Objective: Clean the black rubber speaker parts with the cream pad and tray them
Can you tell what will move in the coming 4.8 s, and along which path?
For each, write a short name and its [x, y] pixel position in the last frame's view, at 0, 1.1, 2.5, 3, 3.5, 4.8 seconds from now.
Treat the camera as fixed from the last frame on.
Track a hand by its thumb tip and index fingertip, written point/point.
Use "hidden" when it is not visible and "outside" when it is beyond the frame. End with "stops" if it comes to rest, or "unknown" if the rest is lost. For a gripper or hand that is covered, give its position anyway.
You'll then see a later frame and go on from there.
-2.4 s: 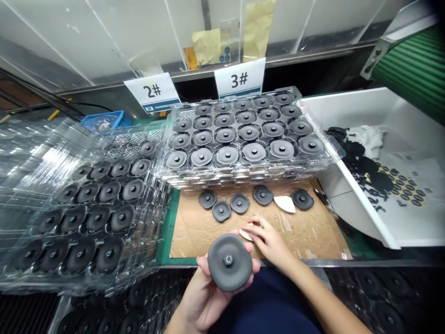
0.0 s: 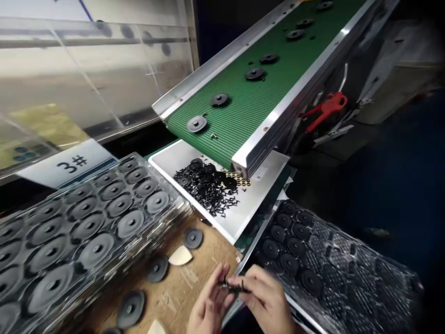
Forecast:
black rubber speaker disc: [234, 287] outside [330, 267] [317, 259] hidden hidden
black rubber speaker disc: [197, 123] [197, 123] [195, 131] [193, 179] outside outside
cream triangular pad: [157, 328] [157, 328] [157, 328] [157, 328] [157, 328] outside
left hand: [208, 296]/[220, 272] outside [215, 130]/[193, 119] [216, 195]/[182, 158] outside/[156, 329] outside
right hand: [239, 297]/[227, 282] outside [333, 260]/[333, 263] [315, 249]/[313, 247] outside outside

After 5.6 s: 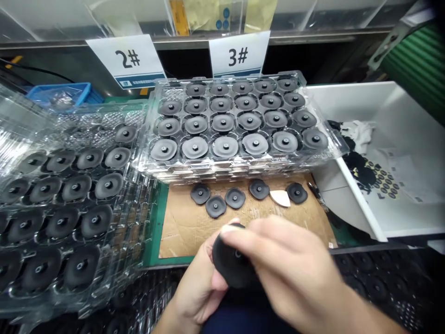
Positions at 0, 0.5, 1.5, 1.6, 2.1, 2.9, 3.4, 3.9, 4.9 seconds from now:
black rubber speaker disc: [235, 257] [238, 258] [245, 259] [242, 255] [297, 261] outside hidden hidden hidden
black rubber speaker disc: outside outside outside outside outside outside outside [413, 135] [215, 243]
cream triangular pad: [234, 225] [243, 223] [250, 222] [252, 223] [261, 217] stops
right hand: [252, 259]/[230, 254] [263, 240]/[243, 236] [253, 228]/[245, 214] [257, 227]/[251, 211] [309, 297]/[308, 242] outside outside outside [259, 223]/[263, 218]

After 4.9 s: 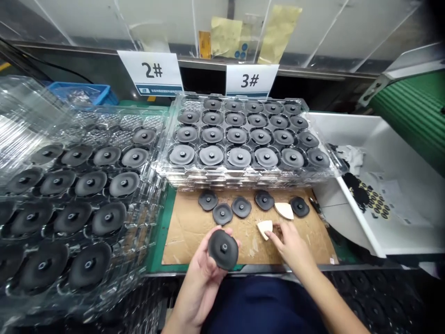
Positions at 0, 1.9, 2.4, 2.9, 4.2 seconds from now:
black rubber speaker disc: [223, 250] [260, 271] [278, 278] hidden [246, 247]
cream triangular pad: [265, 228] [264, 284] [265, 246] [245, 227] [253, 256]
left hand: [218, 259]/[222, 230] [278, 276]/[257, 236] [295, 285]/[278, 244] unknown
right hand: [266, 232]/[268, 228] [296, 292]/[276, 285] [293, 262]/[269, 257] [280, 250]/[261, 237] [269, 260]/[251, 250]

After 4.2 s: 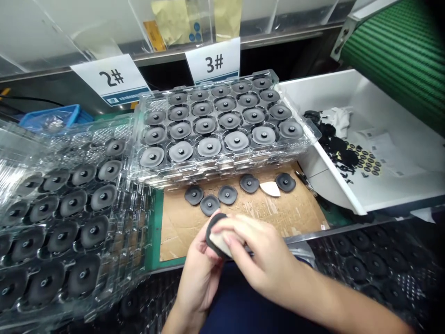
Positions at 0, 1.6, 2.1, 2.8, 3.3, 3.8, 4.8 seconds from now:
black rubber speaker disc: [218, 234] [231, 263] [228, 232] [236, 230] [236, 246] [202, 250] [198, 246]
cream triangular pad: [221, 241] [210, 243] [269, 240] [221, 241] [248, 222] [248, 224] [249, 226]
left hand: [224, 241]/[217, 216] [224, 259]/[235, 242] [228, 247]/[223, 205] [242, 239]/[236, 214] [240, 257]/[235, 216] [199, 263]/[205, 222] [195, 269]/[198, 220]
right hand: [224, 243]/[207, 237] [244, 255]/[219, 254] [272, 231]/[260, 223] [252, 251]/[227, 241] [270, 240]/[243, 229] [242, 237]/[232, 234] [254, 227]/[243, 215]

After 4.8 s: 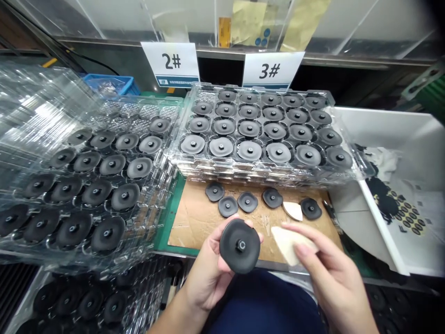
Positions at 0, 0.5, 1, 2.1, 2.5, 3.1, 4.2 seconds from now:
black rubber speaker disc: [240, 246] [249, 256] [261, 273] [267, 278] [250, 245] [242, 241] [265, 272]
cream triangular pad: [290, 244] [245, 236] [251, 260] [261, 223] [264, 214] [236, 243] [259, 235]
left hand: [241, 269]/[238, 219] [256, 253]/[250, 226] [265, 258]/[266, 237] [267, 284]/[262, 241] [242, 256]/[244, 225] [245, 255]/[236, 218] [261, 286]/[264, 241]
right hand: [296, 246]/[285, 230] [269, 258]/[247, 238] [278, 272]/[253, 272] [288, 282]/[261, 281] [276, 223]/[261, 215] [271, 258]/[253, 238] [291, 250]/[268, 248]

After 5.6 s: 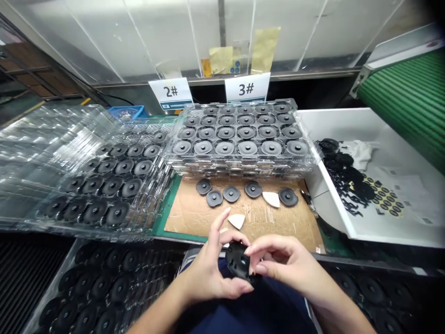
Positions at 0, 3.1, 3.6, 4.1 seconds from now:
black rubber speaker disc: [240, 261] [140, 135] stops
black rubber speaker disc: [204, 186] [193, 194] [220, 220] [202, 207]
left hand: [253, 294]/[229, 211] [190, 203]/[181, 183] [203, 229]/[200, 202] [190, 211]/[200, 197]

